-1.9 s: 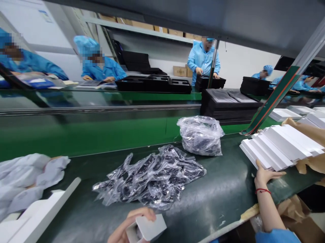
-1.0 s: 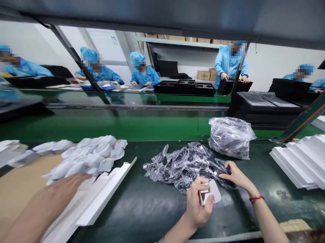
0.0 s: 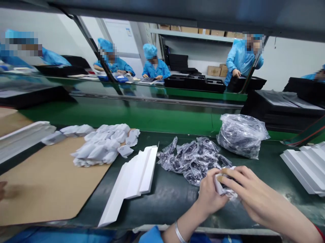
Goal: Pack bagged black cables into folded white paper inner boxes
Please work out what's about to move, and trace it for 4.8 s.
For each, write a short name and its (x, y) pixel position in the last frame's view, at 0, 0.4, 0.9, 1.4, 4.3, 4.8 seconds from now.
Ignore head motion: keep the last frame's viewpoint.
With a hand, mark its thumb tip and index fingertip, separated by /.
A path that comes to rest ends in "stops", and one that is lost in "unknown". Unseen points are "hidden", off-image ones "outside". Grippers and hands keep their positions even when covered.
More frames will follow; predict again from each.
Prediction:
white paper inner box: (220, 184) (225, 182) (232, 186) (225, 189) hidden hidden
white paper inner box: (149, 169) (149, 169) (149, 169) (149, 169) (174, 166) (225, 186)
bagged black cable: hidden hidden hidden hidden (233, 175) (256, 173)
left hand: (231, 190)/(221, 173) (233, 188)/(221, 174) (241, 191)/(229, 178) (232, 193)/(220, 180) (188, 168)/(174, 158) (237, 204)/(221, 176)
right hand: (236, 188)/(223, 184) (247, 186)/(234, 181) (255, 189)/(242, 181) (228, 194)/(221, 183) (267, 179)/(274, 168) (259, 183)/(256, 174)

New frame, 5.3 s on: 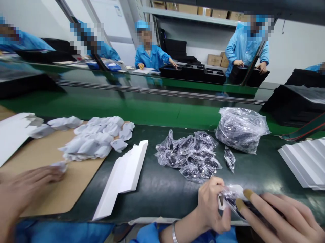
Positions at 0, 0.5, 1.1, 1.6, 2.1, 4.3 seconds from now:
white paper inner box: (227, 198) (221, 191) (227, 189) (223, 194) (220, 196) hidden
bagged black cable: (241, 205) (228, 186) hidden hidden hidden hidden
white paper inner box: (136, 166) (136, 166) (136, 166) (136, 166) (136, 166) (149, 145)
left hand: (229, 208)/(226, 191) (233, 194)/(225, 173) (235, 200)/(222, 184) (233, 199)/(223, 189) (231, 202)/(219, 186) (163, 148)/(144, 143)
right hand: (259, 217)/(234, 204) (235, 190)/(225, 180) (246, 193)/(241, 180) (235, 198)/(222, 191) (228, 211)/(223, 202) (214, 189)/(212, 174)

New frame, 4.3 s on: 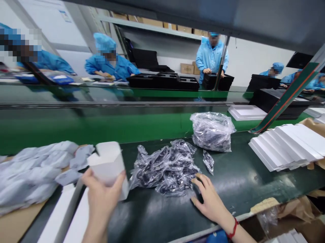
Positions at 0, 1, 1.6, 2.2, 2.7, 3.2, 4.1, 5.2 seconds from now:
white paper inner box: (109, 169) (152, 207) (194, 186) (183, 203) (188, 190) (186, 194) (185, 193) (223, 221)
bagged black cable: hidden (205, 167) (220, 163) (199, 197) (191, 188) (193, 191) hidden hidden
left hand: (128, 168)/(101, 168) (163, 206)/(157, 197) (199, 187)/(195, 181) (210, 200)/(195, 184) (203, 190)/(191, 178) (203, 192)/(193, 185) (203, 197)/(187, 184) outside/(221, 223)
right hand: (195, 197)/(191, 182) (211, 169)/(210, 170) (220, 169)/(221, 162) (211, 197)/(197, 200) (201, 183)/(195, 183) (198, 191)/(192, 190) (188, 218)/(183, 206) (222, 204)/(216, 193)

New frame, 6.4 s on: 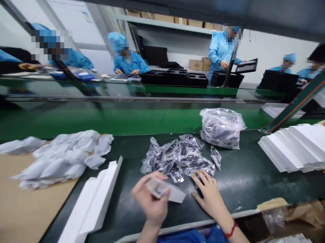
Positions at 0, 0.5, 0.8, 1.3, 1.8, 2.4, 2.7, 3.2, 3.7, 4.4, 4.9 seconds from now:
white paper inner box: (165, 190) (172, 204) (200, 193) (198, 185) (209, 189) (206, 191) (213, 188) (217, 190) (213, 178) (200, 178) (205, 181)
bagged black cable: (200, 186) (211, 183) (261, 182) (222, 190) (200, 191) (205, 189) (211, 190) (206, 187) hidden hidden hidden
left hand: (168, 186)/(152, 179) (180, 197)/(170, 193) (208, 190)/(208, 188) (209, 186)/(202, 179) (208, 183)/(205, 178) (209, 192)/(199, 174) (215, 194)/(206, 176) (212, 188)/(200, 171) (219, 187)/(208, 170) (215, 185)/(205, 174) (223, 188)/(214, 177)
right hand: (195, 190)/(192, 175) (217, 185)/(209, 179) (250, 191)/(255, 172) (227, 194)/(219, 190) (215, 197)/(204, 187) (216, 202)/(208, 191) (220, 202)/(217, 195) (219, 197)/(211, 190) (213, 189)/(211, 184) (212, 190)/(207, 176) (207, 201)/(207, 192)

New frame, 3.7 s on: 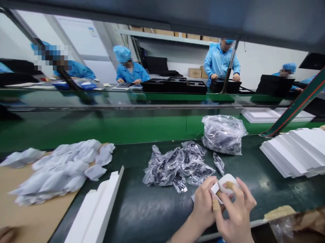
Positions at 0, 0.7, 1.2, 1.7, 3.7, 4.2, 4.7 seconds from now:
white paper inner box: (222, 188) (214, 191) (214, 192) (222, 213) hidden hidden hidden
white paper inner box: (108, 205) (108, 205) (108, 205) (108, 205) (219, 193) (218, 191) (221, 202)
bagged black cable: hidden hidden hidden hidden (256, 194) (250, 202) (242, 212)
left hand: (225, 196)/(213, 179) (221, 195)/(211, 183) (229, 197)/(219, 186) (219, 210)/(228, 199) (225, 194)/(212, 185) (228, 204)/(216, 184) (228, 210)/(225, 199)
right hand: (219, 199)/(217, 194) (219, 200)/(213, 185) (213, 213)/(213, 203) (235, 204)/(224, 216) (275, 208)/(263, 204) unknown

